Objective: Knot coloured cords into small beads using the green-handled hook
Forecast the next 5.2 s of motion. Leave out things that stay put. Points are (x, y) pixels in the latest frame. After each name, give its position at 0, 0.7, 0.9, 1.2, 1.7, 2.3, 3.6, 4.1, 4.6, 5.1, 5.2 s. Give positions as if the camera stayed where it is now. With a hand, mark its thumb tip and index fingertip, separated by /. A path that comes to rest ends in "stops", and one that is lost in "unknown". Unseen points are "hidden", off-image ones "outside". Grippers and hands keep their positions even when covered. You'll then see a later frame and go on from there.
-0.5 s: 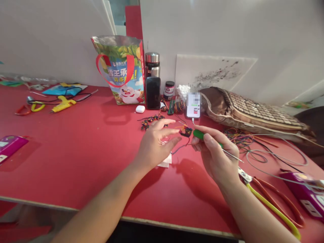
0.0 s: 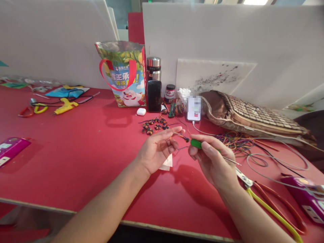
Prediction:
green-handled hook: (204, 146) (200, 147) (200, 148) (199, 150) (192, 152) (194, 147) stops
knotted bead of coloured cords in progress: (186, 139) (181, 137) (182, 139) (181, 142) (180, 142) (178, 140) (175, 140) (176, 140) (174, 139) stops
left hand: (177, 132)/(180, 129) (183, 133)/(181, 130) (186, 136)/(181, 124) (184, 137)/(181, 121) (184, 138)/(181, 126) (182, 136)/(180, 125) (176, 136)/(176, 125) (175, 137)/(175, 124) (173, 137)/(174, 123) stops
right hand: (202, 142)/(194, 137) (197, 143)/(188, 136) (197, 145)/(189, 137) (194, 147)/(188, 138) (188, 152)/(181, 138) (190, 146)/(185, 136) stops

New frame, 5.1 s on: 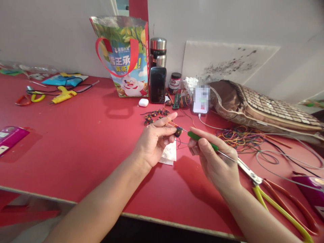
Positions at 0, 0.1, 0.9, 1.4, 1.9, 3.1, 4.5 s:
green-handled hook: (203, 141) (203, 141) (204, 142) (207, 141) (206, 143) (203, 144) (202, 150)
knotted bead of coloured cords in progress: (178, 131) (178, 131) (177, 131) (177, 131) (180, 132) (183, 136) (184, 138)
left hand: (178, 128)/(179, 114) (178, 128)/(178, 114) (178, 128)/(178, 115) (178, 128)/(178, 114) (183, 129)/(180, 111) (185, 132)/(185, 116) (187, 134)/(187, 117)
right hand: (200, 141)/(193, 130) (199, 141)/(193, 130) (198, 142)/(194, 131) (200, 142)/(198, 131) (199, 143)/(197, 131) (195, 147)/(191, 131) (192, 151)/(190, 133)

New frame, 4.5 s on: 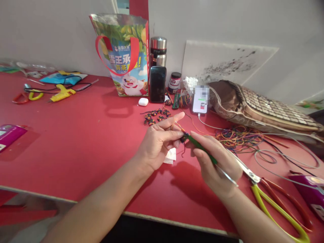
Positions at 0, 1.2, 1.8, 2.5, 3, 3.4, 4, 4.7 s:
green-handled hook: (201, 148) (207, 144) (206, 146) (204, 147) (201, 151) (203, 145) (208, 146) (206, 146)
knotted bead of coloured cords in progress: (184, 137) (177, 132) (179, 133) (184, 136) (185, 137) (182, 136) (180, 134) (178, 133)
left hand: (187, 133)/(187, 116) (179, 129)/(180, 111) (182, 129)/(182, 111) (187, 131)/(185, 112) (189, 132)/(186, 111) (185, 131)/(185, 114) (181, 131)/(181, 112) (182, 129)/(180, 110)
right hand: (192, 149)/(190, 131) (197, 144)/(194, 131) (196, 145)/(192, 130) (196, 147)/(194, 130) (192, 147)/(188, 130) (196, 147)/(192, 131) (198, 144)/(193, 134) (196, 144)/(191, 135)

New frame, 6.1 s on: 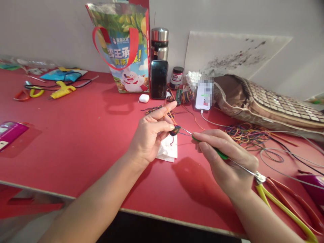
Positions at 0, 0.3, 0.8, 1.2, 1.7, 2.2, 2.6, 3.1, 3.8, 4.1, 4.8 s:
green-handled hook: (210, 146) (210, 146) (214, 143) (216, 143) (217, 143) (221, 144) (220, 144) (219, 143) (218, 144) (219, 144) (223, 144)
knotted bead of coloured cords in progress: (175, 130) (175, 130) (176, 130) (177, 129) (178, 129) (182, 128) (182, 128) (182, 127) (180, 129) (179, 128) (184, 126)
left hand: (179, 126)/(181, 105) (178, 127)/(182, 107) (179, 126)/(182, 103) (180, 125)/(181, 102) (180, 125)/(182, 101) (184, 122)/(185, 103) (184, 123)/(183, 100) (182, 123)/(185, 106) (180, 123)/(183, 104) (178, 124)/(188, 116) (187, 122)/(189, 106)
right hand: (198, 144)/(193, 135) (200, 145)/(195, 136) (204, 143)/(201, 133) (206, 142)/(202, 132) (207, 142)/(204, 133) (210, 141)/(207, 132) (208, 141)/(206, 131) (209, 141)/(207, 131) (207, 142)/(207, 132) (208, 142)/(208, 133) (210, 141)/(209, 132)

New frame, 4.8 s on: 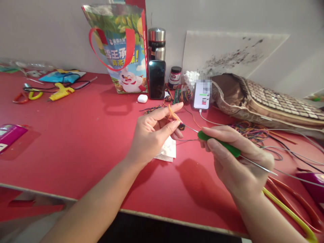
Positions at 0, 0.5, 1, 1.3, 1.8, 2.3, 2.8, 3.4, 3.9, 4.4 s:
left hand: (184, 122)/(185, 106) (181, 120)/(186, 113) (182, 120)/(185, 115) (192, 123)/(186, 115) (181, 124)/(181, 121) (172, 125)/(193, 112) (179, 124)/(182, 113) (171, 122)/(193, 111) (183, 123)/(184, 127) (171, 122)/(191, 111)

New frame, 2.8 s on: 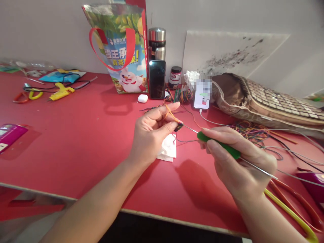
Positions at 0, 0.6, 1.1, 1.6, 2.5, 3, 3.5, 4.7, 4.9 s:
green-handled hook: (219, 144) (217, 144) (222, 143) (216, 143) (223, 140) (229, 135) (224, 135) (220, 131) (220, 133)
knotted bead of coloured cords in progress: (179, 126) (176, 126) (180, 125) (183, 132) (188, 147) (187, 136) (185, 135) (184, 128) (186, 128)
left hand: (180, 123)/(182, 113) (172, 121)/(193, 111) (183, 123)/(184, 127) (172, 122)/(191, 111) (192, 146)/(211, 140) (195, 137)/(200, 112) (199, 139)/(199, 109) (194, 130)/(192, 111) (199, 134)/(194, 111)
right hand: (206, 143)/(206, 132) (206, 141)/(204, 133) (210, 140)/(209, 132) (205, 140)/(202, 134) (218, 130)/(211, 142) (226, 132)/(218, 132) (225, 127)/(209, 134) (217, 123)/(207, 134) (217, 125)/(207, 130)

